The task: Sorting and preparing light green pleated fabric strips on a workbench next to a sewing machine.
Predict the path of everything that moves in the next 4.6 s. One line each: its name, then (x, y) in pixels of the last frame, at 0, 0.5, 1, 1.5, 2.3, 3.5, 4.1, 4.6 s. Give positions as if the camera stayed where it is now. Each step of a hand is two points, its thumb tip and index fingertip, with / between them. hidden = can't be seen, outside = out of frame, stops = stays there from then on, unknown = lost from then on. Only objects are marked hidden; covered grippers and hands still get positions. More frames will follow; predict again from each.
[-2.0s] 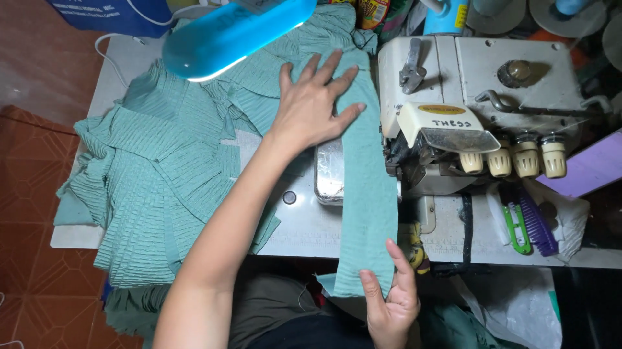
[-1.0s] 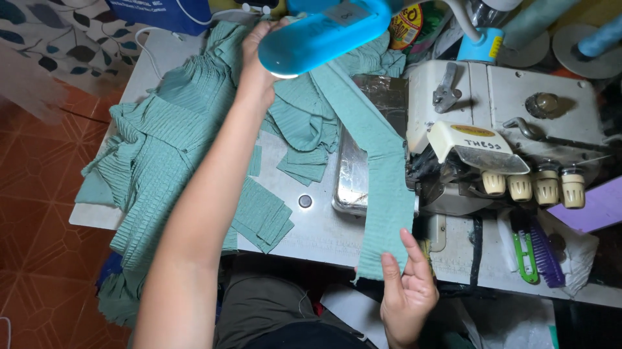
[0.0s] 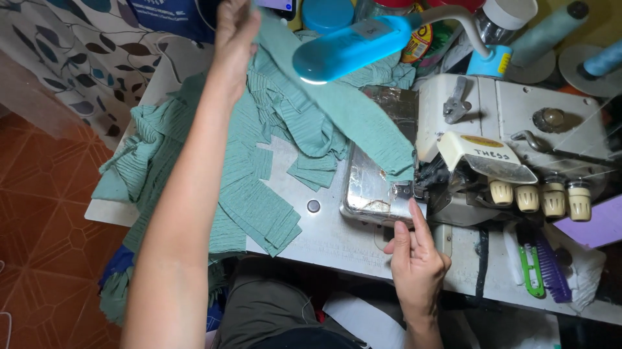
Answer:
light green pleated fabric strip: (243, 194) (243, 194) (230, 174) (233, 189) (399, 227) (398, 222) (394, 201) (393, 176)
left hand: (254, 16)/outside (280, 209)/(268, 197) (246, 198)/(244, 194) (290, 292)/(281, 309) (392, 274)/(398, 230) (402, 198)/(409, 156) (398, 141)/(393, 99) (376, 89)/(361, 83)
right hand: (397, 230)/(414, 203) (400, 252)/(397, 237) (355, 253)/(338, 243) (249, 149)/(230, 158) (387, 250)/(390, 231) (387, 250)/(391, 234) (379, 267)/(413, 244) (386, 270)/(409, 249)

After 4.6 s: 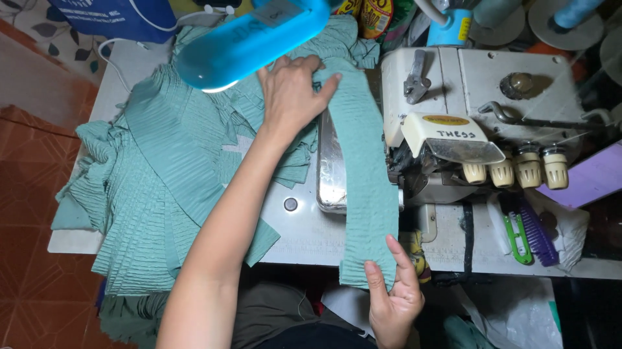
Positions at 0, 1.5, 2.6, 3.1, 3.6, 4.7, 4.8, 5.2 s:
light green pleated fabric strip: (367, 165) (280, 98) stops
light green pleated fabric strip: (177, 163) (177, 163) (244, 252) (358, 259) (369, 252) (371, 228) (371, 220) (370, 192)
left hand: (336, 75)/(320, 70) (250, 183)/(240, 161) (290, 347)/(307, 340) (378, 190)/(380, 172) (356, 191)/(369, 186) (374, 200)/(372, 139) (373, 188)/(370, 128) (366, 138)/(358, 90)
right hand: (369, 266)/(390, 241) (368, 236)/(373, 207) (291, 330)/(278, 314) (345, 287)/(335, 280) (352, 299)/(340, 291) (360, 292)/(386, 262) (361, 293)/(397, 259) (363, 287)/(385, 258)

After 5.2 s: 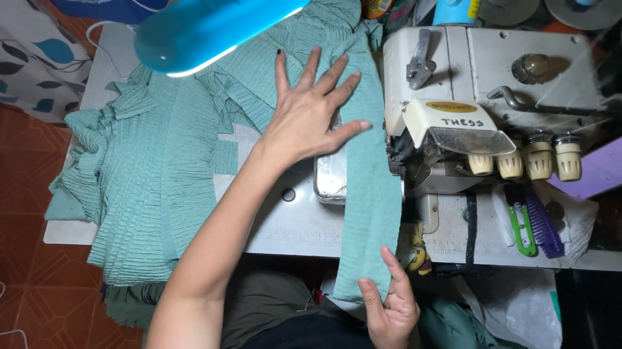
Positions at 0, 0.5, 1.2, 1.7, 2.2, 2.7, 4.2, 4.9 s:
light green pleated fabric strip: (372, 184) (366, 147) (365, 124) (354, 88) (335, 69) (349, 83) stops
light green pleated fabric strip: (190, 179) (190, 179) (190, 179) (190, 179) (190, 179) (197, 180) (263, 244) (378, 210)
left hand: (368, 127)/(360, 76) (375, 237)/(378, 193) (374, 164)/(375, 101) (356, 93)/(352, 50) (289, 74)/(305, 58) (214, 259)/(203, 255) outside (380, 248)/(380, 205)
right hand: (363, 280)/(386, 252) (367, 264)/(389, 234) (380, 222)/(389, 198) (387, 201)/(391, 179) (374, 240)/(376, 211) (321, 258)/(312, 242) (226, 178)/(210, 174) (368, 229)/(360, 203)

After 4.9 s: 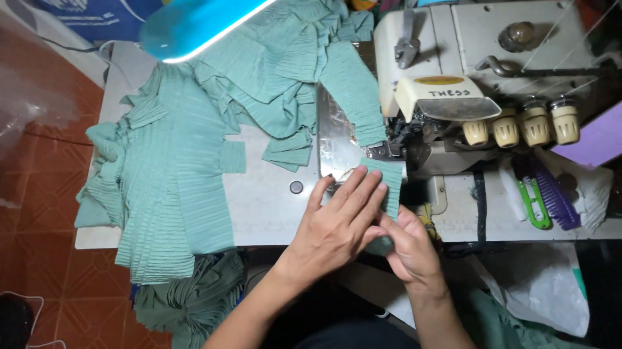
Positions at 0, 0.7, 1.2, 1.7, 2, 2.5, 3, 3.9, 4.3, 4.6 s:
light green pleated fabric strip: (385, 194) (384, 204) (378, 197) (378, 170) (375, 150) (365, 122) (327, 89) (287, 85) stops
light green pleated fabric strip: (202, 184) (202, 184) (202, 184) (202, 184) (202, 184) (202, 184) (202, 184) (202, 184) (213, 177) (226, 179)
left hand: (388, 227)/(384, 185) (381, 190)/(382, 155) (382, 161)/(374, 110) (370, 101)/(353, 58) (348, 68)/(326, 41) (291, 36)/(282, 49) (235, 43)/(233, 35) (198, 148)/(191, 138) (232, 243)/(225, 245) (229, 261)/(236, 258)
right hand: (377, 212)/(367, 189) (380, 227)/(376, 203) (374, 245)/(378, 222) (371, 252)/(405, 218) (376, 252)/(396, 225) (380, 237)/(400, 208) (382, 192)/(386, 168) (365, 219)/(362, 197) (322, 237)/(314, 221) (265, 257)/(248, 227)

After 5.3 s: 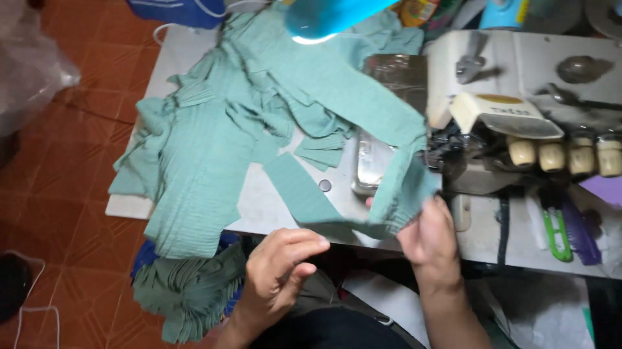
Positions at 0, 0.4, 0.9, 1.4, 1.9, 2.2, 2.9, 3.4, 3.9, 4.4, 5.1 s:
light green pleated fabric strip: (400, 199) (421, 201) (396, 250) (394, 253) (383, 278) (385, 282) (399, 247) (414, 198) (407, 230) (402, 238) (410, 242)
light green pleated fabric strip: (311, 206) (341, 273) stops
left hand: (310, 271)/(326, 247) (413, 233)/(420, 196) (418, 211)/(431, 182) (394, 219)/(414, 187) (398, 221)/(416, 202) (401, 196)/(405, 186) (412, 237)/(414, 199) (406, 219)/(408, 172) (410, 241)/(413, 195) (414, 230)/(421, 190) (417, 207)/(425, 178)
right hand: (421, 198)/(408, 191) (411, 214)/(397, 209) (376, 275)/(357, 273) (377, 278)/(363, 283) (369, 295)/(353, 304) (377, 277)/(354, 276) (384, 271)/(372, 259) (407, 201)/(400, 181) (397, 245)/(395, 215) (383, 265)/(372, 265) (387, 280)/(371, 288)

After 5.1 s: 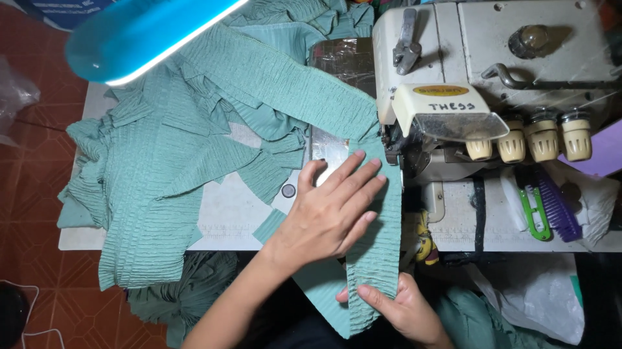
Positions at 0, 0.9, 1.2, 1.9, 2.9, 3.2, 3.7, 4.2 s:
light green pleated fabric strip: (374, 247) (373, 187) (370, 169) (362, 129) (337, 77) (331, 81) stops
light green pleated fabric strip: (319, 286) (319, 286) (319, 286) (319, 286) (319, 286) (319, 286) (375, 230) (341, 219)
left hand: (373, 213)/(381, 178) (365, 115)/(351, 66) (327, 126)/(332, 104) (375, 196)/(371, 143) (336, 93)/(314, 56) (314, 209)/(318, 176) (365, 238)/(350, 236) (319, 176)/(316, 169)
right hand: (357, 287)/(342, 295) (364, 268)/(358, 255) (365, 245)/(371, 218) (382, 216)/(394, 190) (392, 227)/(385, 212) (398, 233)/(388, 217) (420, 208)/(406, 166) (337, 285)/(334, 269)

